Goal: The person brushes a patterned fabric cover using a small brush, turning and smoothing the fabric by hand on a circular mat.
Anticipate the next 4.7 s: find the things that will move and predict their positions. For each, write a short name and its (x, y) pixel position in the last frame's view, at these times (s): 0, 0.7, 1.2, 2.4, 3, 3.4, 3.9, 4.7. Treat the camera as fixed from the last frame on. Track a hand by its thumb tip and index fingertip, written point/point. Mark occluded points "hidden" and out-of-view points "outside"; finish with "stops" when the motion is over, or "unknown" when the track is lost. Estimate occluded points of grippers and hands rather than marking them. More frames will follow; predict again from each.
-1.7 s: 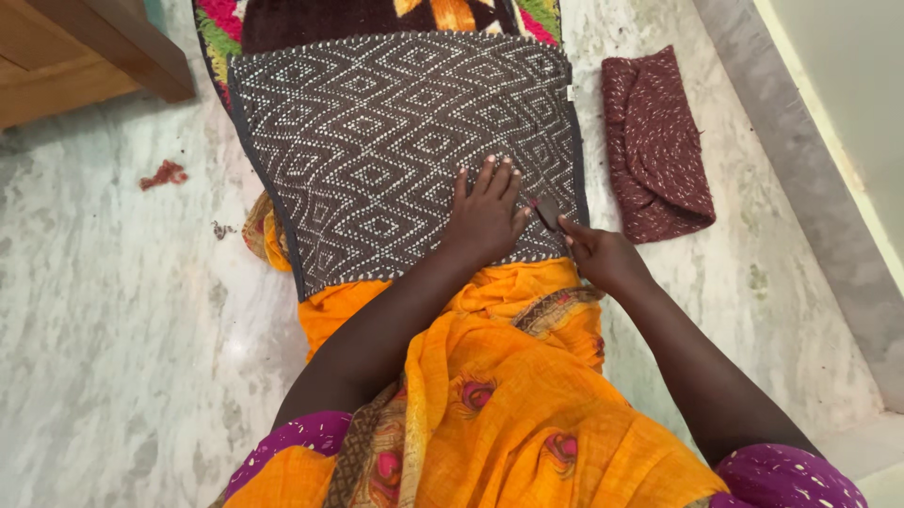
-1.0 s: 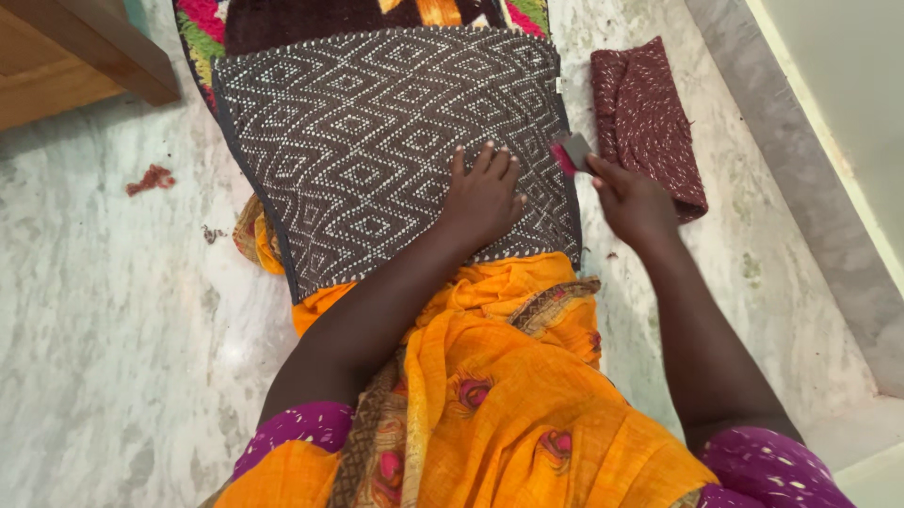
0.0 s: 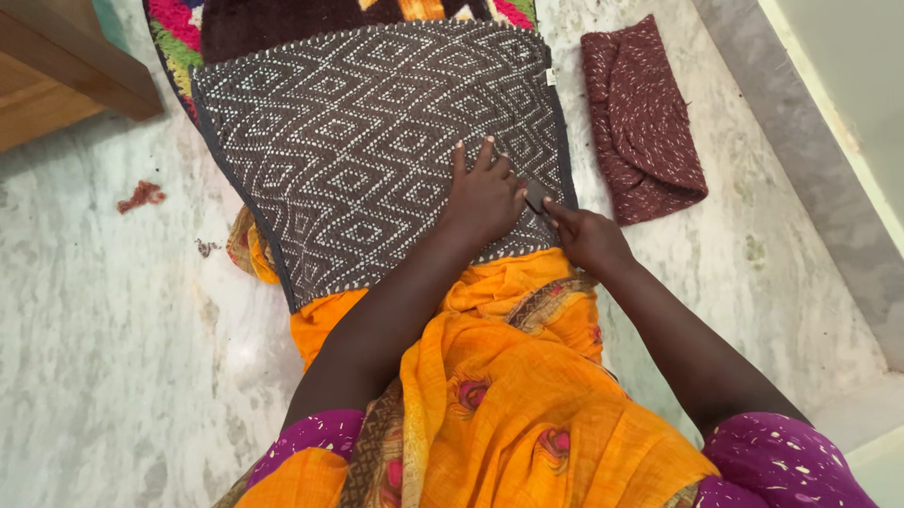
small brush with pink bristles: (541, 202) (611, 233) (552, 227) (592, 186) (539, 204) (575, 234) (602, 200) (563, 199)
left hand: (524, 192)/(518, 178) (522, 202)/(513, 180) (519, 210)/(518, 183) (522, 198)/(524, 165) (522, 181)/(508, 165) (524, 187)/(510, 177) stops
right hand: (556, 226)/(543, 200) (625, 256)/(618, 238) (569, 249)/(563, 228) (600, 211)/(601, 185) (550, 231)/(539, 203) (590, 269)/(580, 238) (609, 226)/(605, 204) (585, 229)/(570, 203)

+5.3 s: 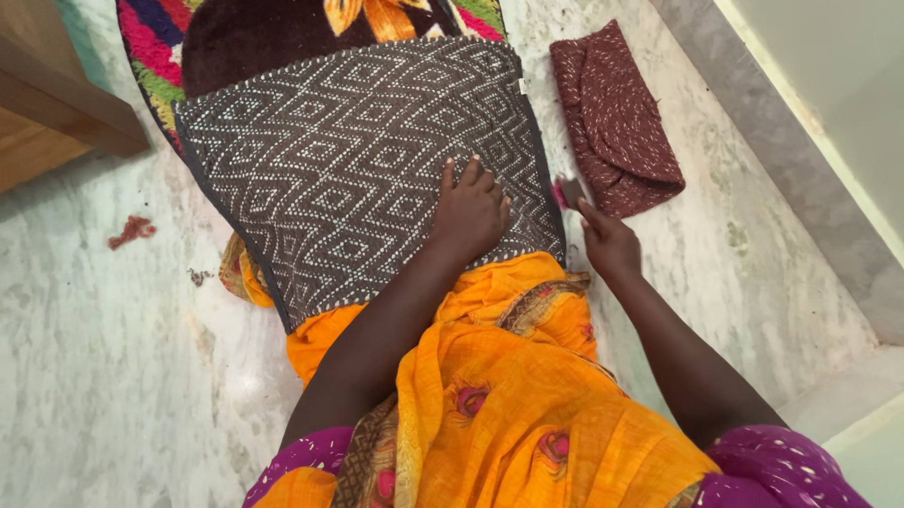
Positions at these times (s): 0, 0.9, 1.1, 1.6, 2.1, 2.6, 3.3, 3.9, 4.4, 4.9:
small brush with pink bristles: (575, 198) (586, 183) (590, 173) (545, 163) (554, 171) (587, 192) (566, 238) (553, 256) (585, 231) (559, 252)
right hand: (584, 223)/(581, 201) (600, 210)/(590, 188) (595, 199)/(592, 176) (556, 187)/(547, 166) (565, 199)/(558, 179) (595, 218)/(590, 198) (586, 261)/(574, 240) (572, 286)/(560, 261) (597, 260)/(594, 235) (585, 278)/(569, 255)

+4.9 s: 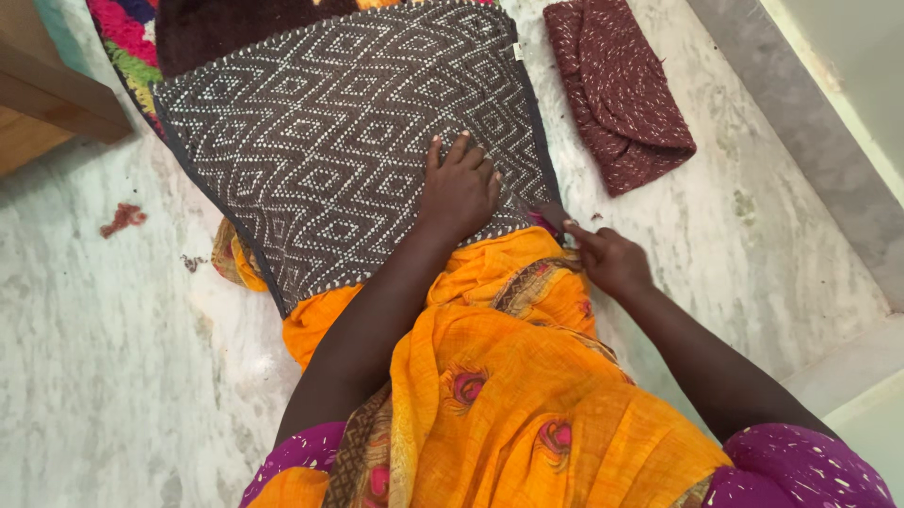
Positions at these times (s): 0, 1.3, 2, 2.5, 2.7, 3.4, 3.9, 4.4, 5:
small brush with pink bristles: (557, 222) (582, 173) (582, 171) (520, 168) (547, 169) (529, 153) (593, 164) (573, 164) (551, 176)
left hand: (497, 176)/(487, 166) (493, 176)/(487, 162) (495, 178)/(487, 166) (503, 169)/(489, 146) (505, 168)/(488, 155) (503, 171)/(491, 154) (479, 188)/(483, 154) (466, 253)/(465, 210) (404, 254)/(415, 200)
right hand: (583, 247)/(567, 224) (593, 199)/(588, 176) (592, 197)/(585, 176) (540, 195)/(528, 171) (565, 197)/(556, 178) (543, 182)/(535, 161) (600, 196)/(602, 170) (588, 199)/(589, 162) (524, 180)/(519, 154)

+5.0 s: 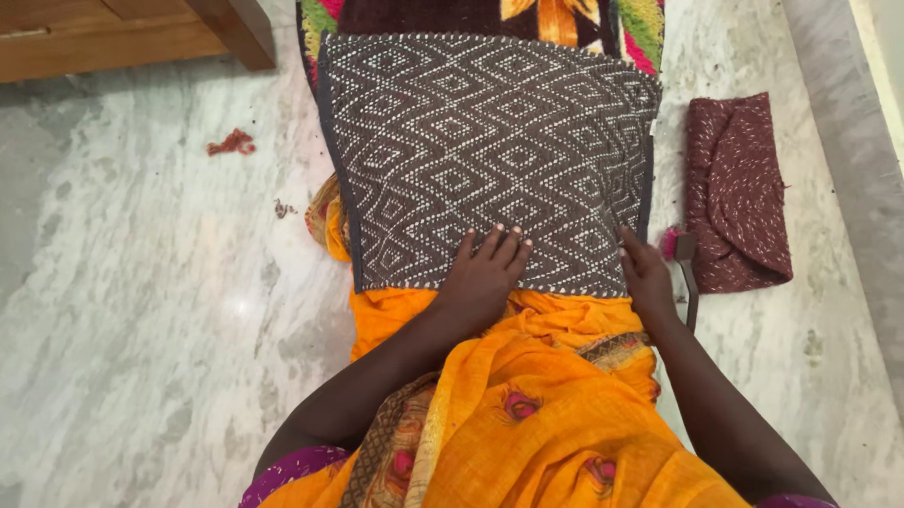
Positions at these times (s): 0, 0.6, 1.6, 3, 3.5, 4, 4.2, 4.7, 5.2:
dark diamond-patterned fabric mat: (487, 164) (492, 167) (485, 160) (504, 20) outside outside outside (475, 1) outside
left hand: (495, 285)/(526, 240) (507, 275)/(523, 243) (459, 267)/(475, 229) outside unknown
right hand: (623, 257)/(626, 231) (541, 289)/(540, 245) (589, 267)/(589, 224) outside unknown

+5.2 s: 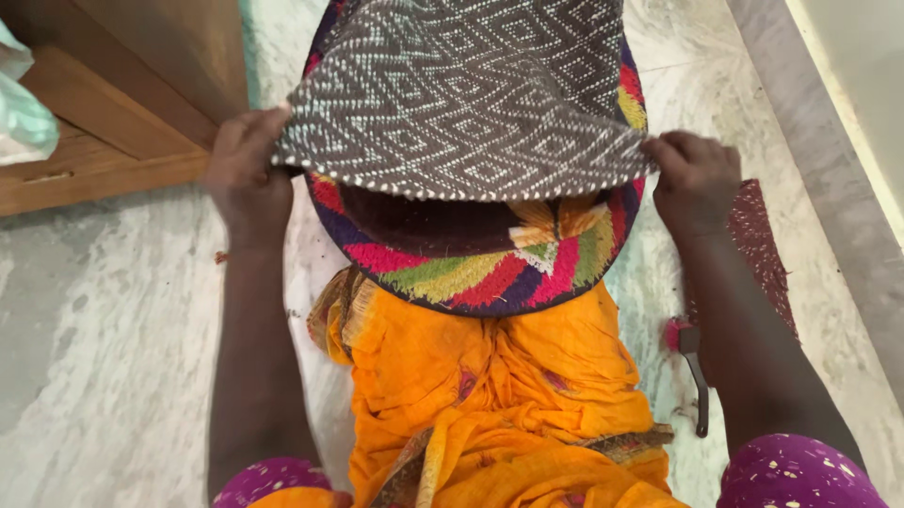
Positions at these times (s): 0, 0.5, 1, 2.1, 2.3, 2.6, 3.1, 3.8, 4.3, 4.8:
dark diamond-patterned fabric mat: (473, 92) (471, 135) (467, 128) (473, 127) (473, 130) (478, 123) (476, 112) (479, 108) (493, 93) (488, 84)
left hand: (274, 140)/(285, 116) (314, 260)/(327, 239) (306, 110)/(286, 91) (480, 23)/outside (467, 16)/outside outside (496, 25)/outside outside (362, 21)/(349, 4) outside
right hand: (667, 156)/(648, 155) (621, 232)/(608, 218) (640, 96)/(640, 81) (570, 8)/outside (586, 11)/outside outside (558, 29)/outside outside outside outside

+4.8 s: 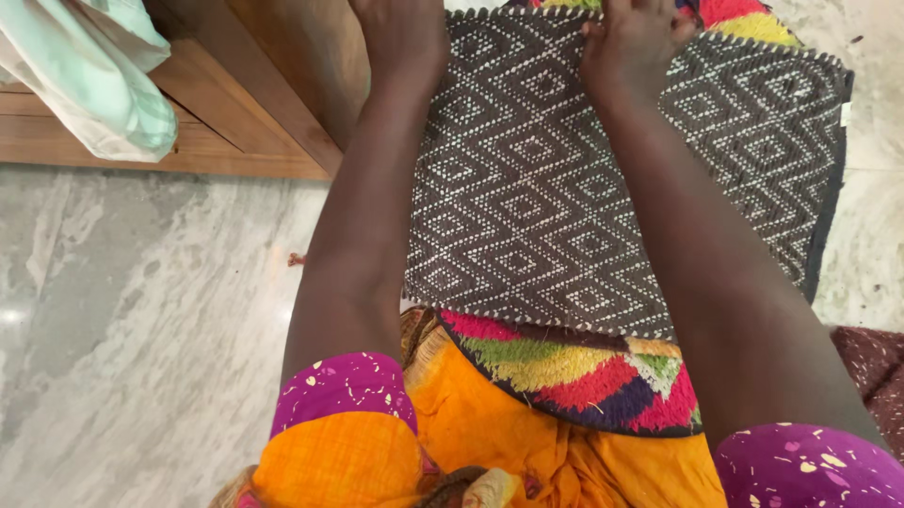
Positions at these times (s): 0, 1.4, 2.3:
dark diamond-patterned fabric mat: (600, 176) (583, 155) (594, 179)
folded maroon speckled mat: (873, 381) (873, 381) outside
left hand: (421, 22)/outside (636, 318)/(649, 283) (801, 415)/(790, 382)
right hand: (588, 31)/outside (782, 385)/(779, 359) outside

